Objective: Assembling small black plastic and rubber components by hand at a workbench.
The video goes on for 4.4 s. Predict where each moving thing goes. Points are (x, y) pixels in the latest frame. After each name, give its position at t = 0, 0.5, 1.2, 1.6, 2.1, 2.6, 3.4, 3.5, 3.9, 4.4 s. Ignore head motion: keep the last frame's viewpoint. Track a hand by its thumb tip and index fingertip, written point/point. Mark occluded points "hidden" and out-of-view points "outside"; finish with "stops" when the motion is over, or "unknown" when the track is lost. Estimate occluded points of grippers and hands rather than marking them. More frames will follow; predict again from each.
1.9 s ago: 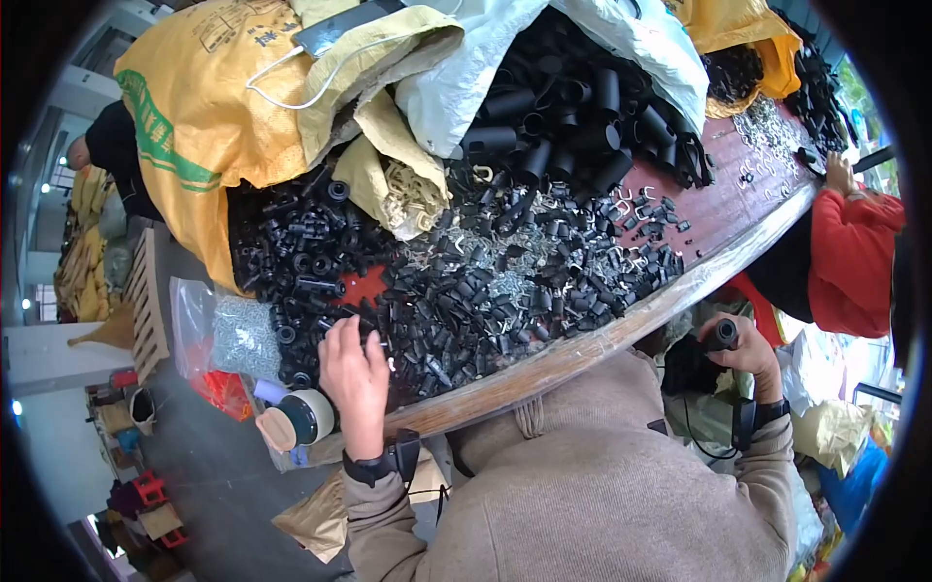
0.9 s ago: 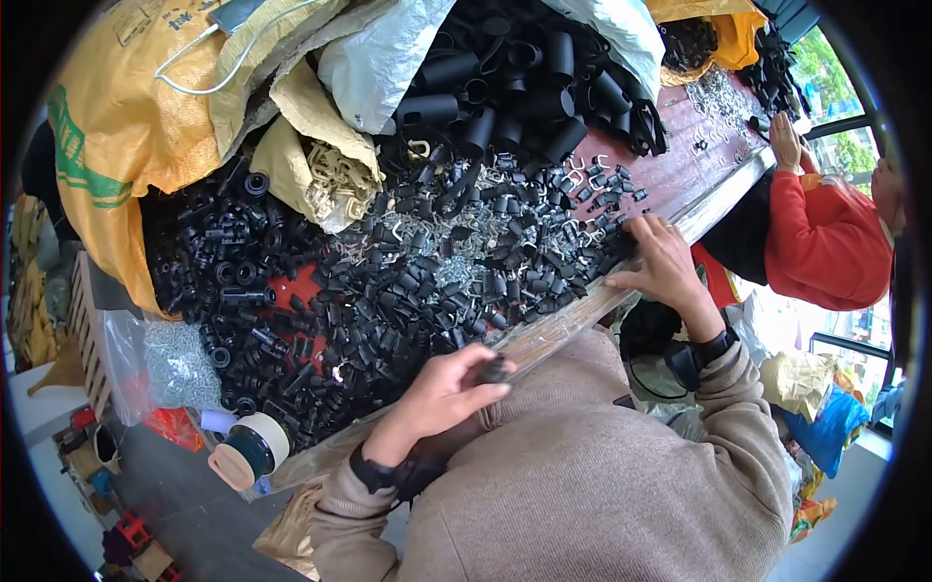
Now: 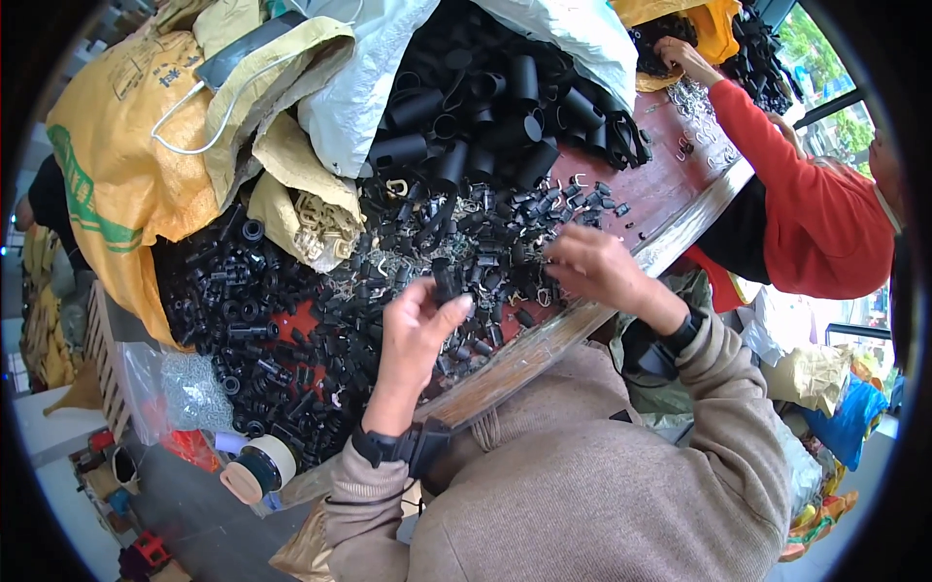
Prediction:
black plastic inner core: (447, 282) (449, 343) (455, 349) (456, 349) (467, 360) (447, 359) (438, 356) (438, 349) (422, 333) (440, 328)
left hand: (464, 300)/(454, 282) (459, 356)/(461, 333) (463, 368)/(470, 330) (474, 365)/(472, 335) (496, 358)/(489, 357) (475, 358)/(470, 353) (458, 342)/(450, 341) (456, 335)/(451, 337) (449, 323)/(451, 324) (424, 320)/(445, 299)
right hand: (558, 274)/(554, 256) (526, 330)/(526, 317) (514, 323)/(514, 315) (529, 314)/(531, 305) (520, 335)/(523, 326) (498, 331)/(500, 321) (466, 338)/(471, 353) (466, 335)/(471, 351) (466, 332)/(468, 329) (482, 326)/(482, 320)

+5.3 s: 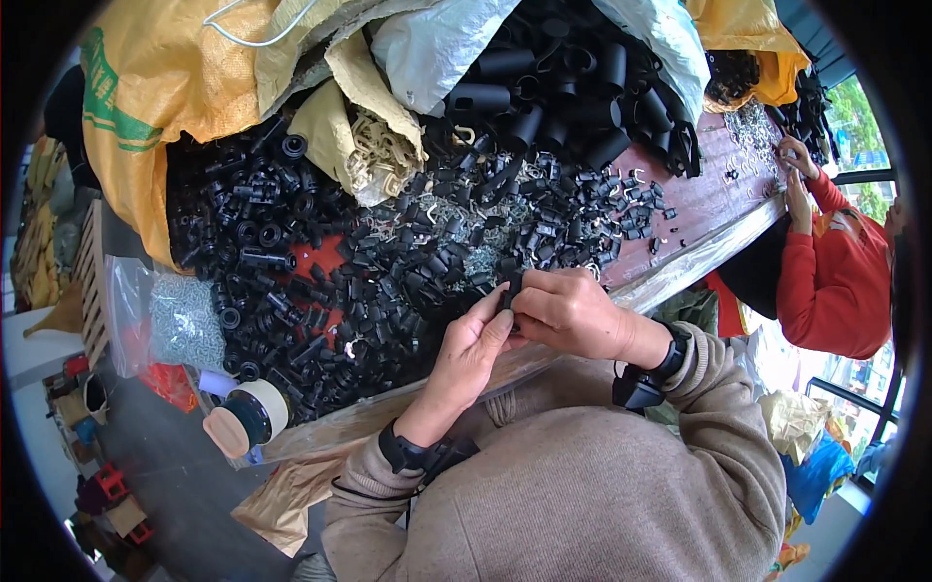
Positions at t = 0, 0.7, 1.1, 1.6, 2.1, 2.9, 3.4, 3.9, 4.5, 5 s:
black plastic inner core: (510, 291) (510, 301) (508, 305) (504, 319) (482, 317) (497, 314) (517, 335) (514, 333) (509, 306) (519, 316)
left hand: (505, 308)/(515, 286) (495, 308)/(520, 290) (492, 311)/(512, 280) (481, 332)/(498, 272) (460, 329)/(494, 294) (480, 325)/(498, 301) (507, 355)/(524, 317) (501, 352)/(516, 313) (490, 318)/(501, 299) (507, 331)/(515, 312)
right hand: (524, 320)/(526, 307) (608, 280)/(612, 267) (600, 275)/(603, 262) (531, 297)/(532, 285) (563, 295)/(562, 287) (563, 299)/(570, 295) (528, 330)/(530, 332) (528, 323)/(523, 328) (526, 332)/(529, 319) (534, 337)/(533, 328)

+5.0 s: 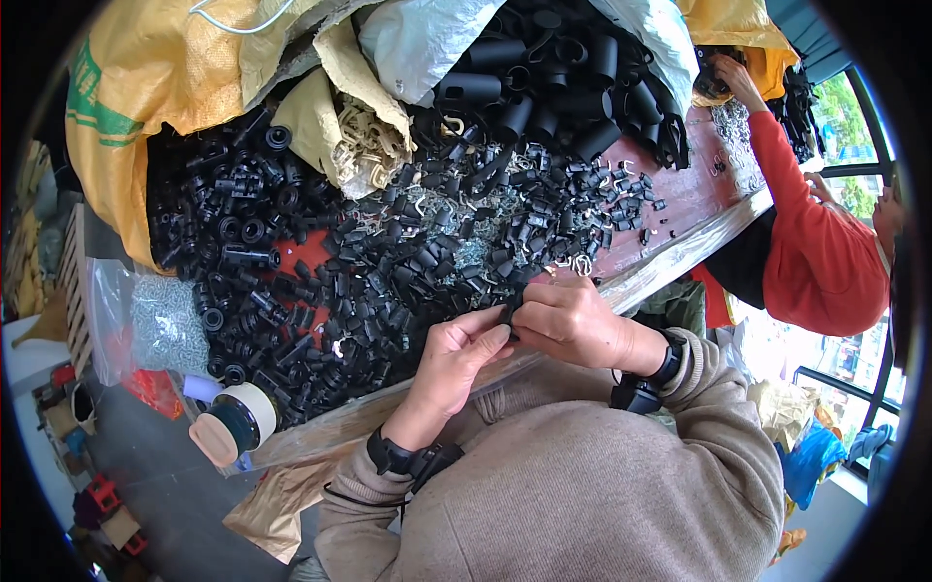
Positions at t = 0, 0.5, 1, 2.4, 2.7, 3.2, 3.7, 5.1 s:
black plastic inner core: (511, 310) (512, 314) (508, 311) (504, 307) (507, 308) (504, 309) (509, 308) (422, 295)
left hand: (499, 325)/(506, 306) (506, 331)/(511, 314) (498, 326)/(508, 308) (486, 320)/(505, 298) (484, 322)/(508, 303) (485, 317)/(506, 302) (492, 320)/(504, 305) (414, 313)/(424, 293)
right hand: (527, 331)/(526, 322) (523, 334)/(528, 325) (568, 293)/(572, 285) (532, 319)/(542, 323) (541, 303)/(534, 311) (534, 307)/(537, 313) (528, 316)/(535, 309) (401, 179)/(392, 167)

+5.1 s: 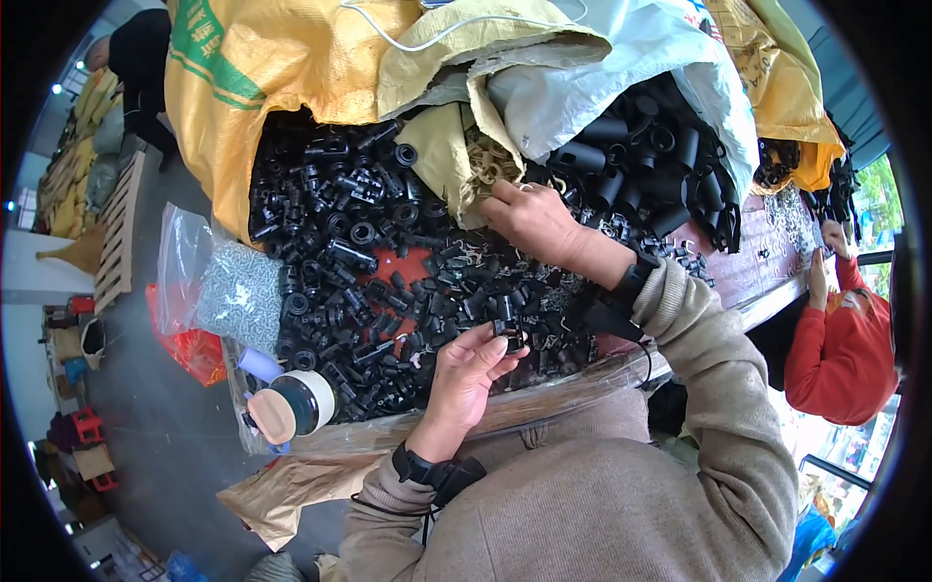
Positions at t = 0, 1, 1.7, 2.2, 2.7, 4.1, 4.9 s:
black plastic inner core: (507, 326) (539, 341) (541, 342) (515, 338) (501, 324) (534, 330) (554, 343)
beige plastic clip: hidden (544, 342) (541, 347) (514, 348) (505, 335) (534, 343) (546, 354)
left hand: (498, 340)/(507, 325) (524, 349)/(534, 334) (526, 353)/(537, 342) (505, 349)/(518, 345) (496, 341)/(505, 329) (527, 354)/(530, 334) (539, 351)/(551, 346)
right hand: (501, 221)/(496, 209) (554, 333)/(553, 333) (546, 338)/(550, 341) (541, 312)/(546, 303) (543, 312)/(554, 305) (551, 344)/(547, 329) (678, 234)/(676, 208)

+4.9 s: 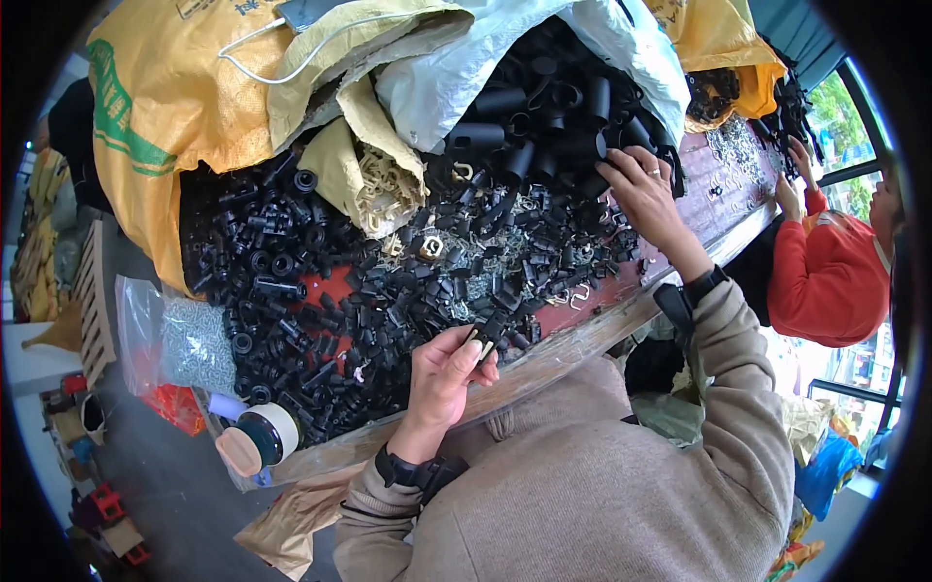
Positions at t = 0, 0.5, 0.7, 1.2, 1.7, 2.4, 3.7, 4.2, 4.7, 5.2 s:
black plastic inner core: (488, 333) (504, 334) (484, 350) (487, 352) (483, 346) (487, 350) hidden hidden hidden hidden
black plastic tube handle: (596, 182) (557, 308) (525, 345) (521, 350) (515, 353) (528, 359) (612, 359) (680, 358) hidden hidden
black plastic inner core: hidden hidden hidden hidden hidden hidden hidden hidden (380, 355) (445, 363)
left hand: (471, 344)/(488, 336) (481, 341)/(488, 321) (486, 355)/(492, 335) (495, 357)/(496, 336) (486, 347)/(484, 323) (486, 361)/(470, 309) (414, 305)/(394, 281) (328, 323)/(319, 304) (356, 345)/(380, 325) (461, 376)/(472, 344)
right hand: (615, 192)/(607, 165) (570, 321)/(556, 277) (543, 362)/(523, 321) (526, 378)/(510, 338) (515, 383)/(495, 330) (558, 368)/(476, 335) (676, 343)/(586, 332) (680, 357)/(683, 344) (558, 335)/(558, 328) (546, 326)/(549, 320)

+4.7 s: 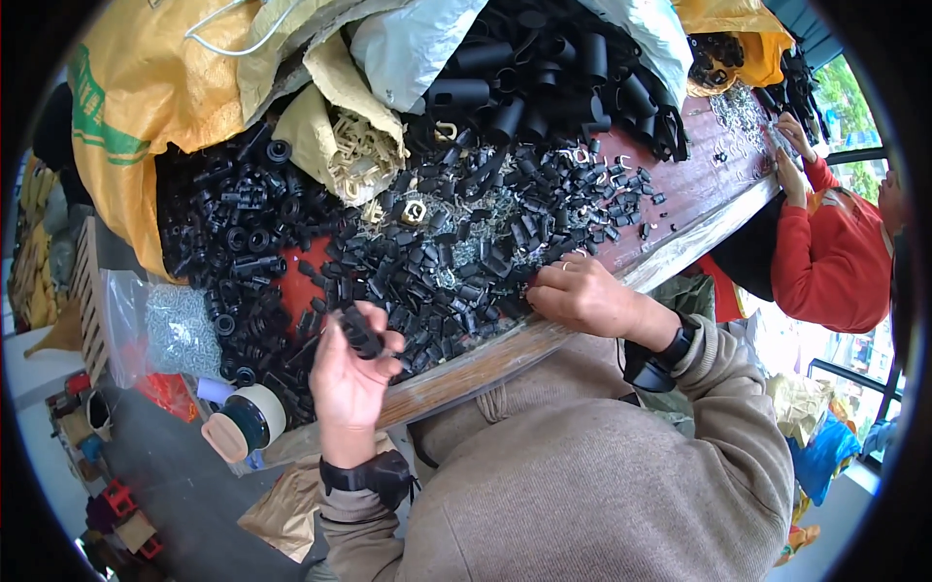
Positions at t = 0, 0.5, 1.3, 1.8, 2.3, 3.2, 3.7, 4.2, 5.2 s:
black plastic inner core: (358, 332) (428, 338) (433, 301) (447, 299) (479, 284) (476, 292) (471, 294) (469, 292) (485, 286)
left hand: (332, 322)/(358, 300) (445, 351)/(457, 316) (465, 295)/(465, 299) (461, 283)/(470, 296) (460, 285)/(486, 279) (462, 301)/(483, 286) (452, 300)/(474, 292) (450, 300)/(470, 290) (463, 296)/(490, 284)
right hand: (550, 305)/(551, 297) (538, 295)/(542, 289) (476, 302)/(473, 296) (487, 304)/(480, 294) (502, 298)/(498, 287) (541, 247)/(539, 235) (614, 180)/(618, 172) (611, 186)/(617, 176) (521, 285)/(518, 288)

